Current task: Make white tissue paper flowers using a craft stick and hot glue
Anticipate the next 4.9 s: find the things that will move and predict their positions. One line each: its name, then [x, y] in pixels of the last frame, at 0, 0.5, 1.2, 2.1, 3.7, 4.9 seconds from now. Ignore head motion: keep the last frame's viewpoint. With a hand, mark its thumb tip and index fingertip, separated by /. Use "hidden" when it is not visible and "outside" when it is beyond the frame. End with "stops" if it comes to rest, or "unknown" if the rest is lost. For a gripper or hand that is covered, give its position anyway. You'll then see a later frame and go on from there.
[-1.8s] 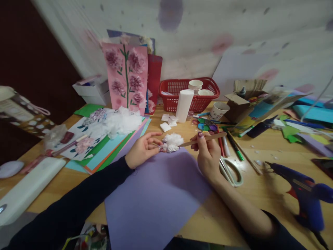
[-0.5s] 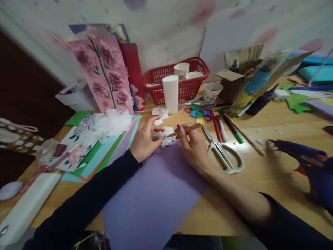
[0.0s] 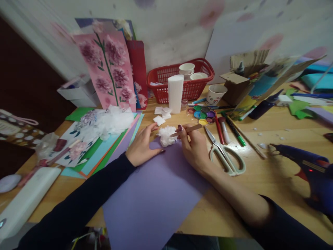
wooden craft stick: [186, 131] [186, 131] [186, 130] [204, 126] [205, 134] [186, 138]
left hand: [163, 150]/[159, 125] [163, 145]/[163, 127] [166, 138]/[168, 136] [158, 134]/[161, 130] [97, 128]/[99, 127] [155, 149]/[154, 144]
right hand: [181, 128]/[177, 133] [180, 127]/[177, 134] [181, 127]/[177, 133] [205, 118]/[193, 126] [202, 117]/[199, 136] [188, 124]/[179, 139]

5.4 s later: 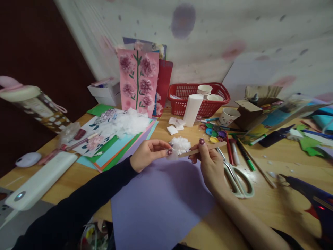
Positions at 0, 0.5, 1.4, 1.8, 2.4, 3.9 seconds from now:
wooden craft stick: [200, 150] [199, 150] [200, 150] [210, 145] [204, 143] [207, 146]
small white tissue piece: [173, 155] [175, 153] [176, 154] [179, 149] [187, 148] hidden
left hand: [173, 154]/[170, 150] [174, 156]/[175, 153] [173, 158]/[174, 152] [174, 152]/[174, 146] [181, 148]/[184, 147] [176, 142]/[179, 140]
right hand: [200, 141]/[191, 151] [201, 141]/[190, 149] [200, 140]/[191, 151] [209, 137]/[197, 146] [203, 137]/[195, 146] [205, 140]/[197, 149]

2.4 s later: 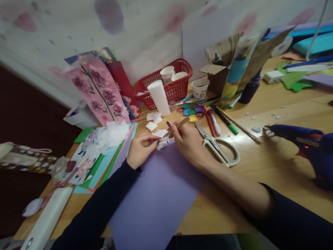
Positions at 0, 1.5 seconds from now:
left hand: [157, 141]/[161, 140] [152, 138]/[154, 134]

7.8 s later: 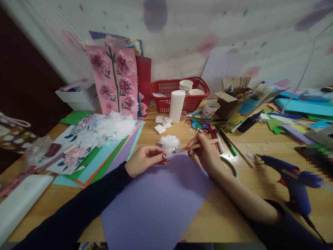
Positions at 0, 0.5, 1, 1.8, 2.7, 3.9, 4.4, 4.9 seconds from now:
wooden craft stick: [196, 146] [193, 149] [204, 144] [197, 142] [193, 146] [208, 140] [208, 139] [208, 137]
small white tissue piece: [169, 153] [170, 156] [168, 150] [177, 146] [175, 147] hidden hidden hidden
left hand: [168, 158]/[166, 155] [171, 160]/[170, 155] [169, 154]/[165, 149] [169, 145]/[170, 144] [169, 145]/[171, 144] [154, 129]/[158, 126] [95, 129]/[96, 125] [112, 130]/[112, 129]
right hand: [198, 131]/[189, 147] [196, 132]/[185, 152] [209, 128]/[193, 147] [199, 130]/[186, 142] [190, 137]/[182, 148] [212, 128]/[201, 140] [207, 131]/[204, 138] [207, 131]/[201, 136]

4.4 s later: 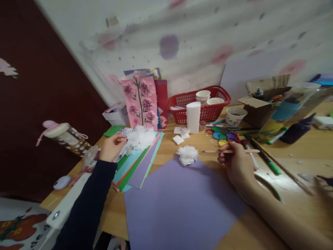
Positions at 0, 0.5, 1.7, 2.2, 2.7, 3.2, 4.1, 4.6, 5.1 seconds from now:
wooden craft stick: [229, 151] [227, 149] [221, 158] [222, 159] [222, 160] [219, 159] [216, 153] [220, 155] [214, 157]
small white tissue piece: hidden [138, 142] [189, 162] [190, 163] [191, 163] [191, 163] [196, 157] stops
left hand: [124, 140]/[125, 138] [136, 141]/[136, 141] [190, 163]/[189, 166] [191, 168]/[188, 169] [191, 165]/[192, 170] [192, 165]/[190, 165] [191, 159]/[187, 158] [188, 158]/[187, 157] [188, 157]/[187, 156]
right hand: [227, 143]/[223, 150] [225, 142]/[220, 148] [222, 144]/[214, 160] [223, 145]/[215, 160] [220, 146]/[212, 162] [224, 144]/[213, 158] [219, 140]/[207, 153] [222, 142]/[209, 156] [215, 144]/[204, 158]

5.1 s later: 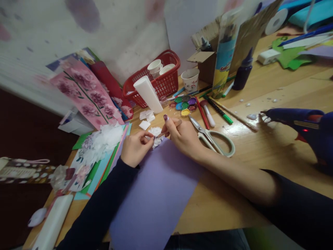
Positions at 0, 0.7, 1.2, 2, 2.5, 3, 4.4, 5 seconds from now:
wooden craft stick: [170, 131] [171, 130] [170, 129] [172, 126] [169, 131] [168, 131] [160, 138] [163, 139]
small white tissue piece: hidden hidden hidden hidden hidden [97, 138] [147, 155] [148, 157]
left hand: [152, 140]/[152, 138] [143, 143]/[144, 140] [133, 149]/[134, 148] [97, 152]/[98, 145] [102, 142]/[99, 137] [103, 144]/[95, 136] [143, 153]/[144, 140] [143, 155]/[141, 140]
right hand: [165, 117]/[163, 135] [163, 116]/[164, 135] [163, 114]/[165, 134] [167, 105]/[168, 130] [163, 108]/[167, 133] [163, 106]/[167, 134] [156, 119]/[156, 140] [158, 117]/[161, 141]

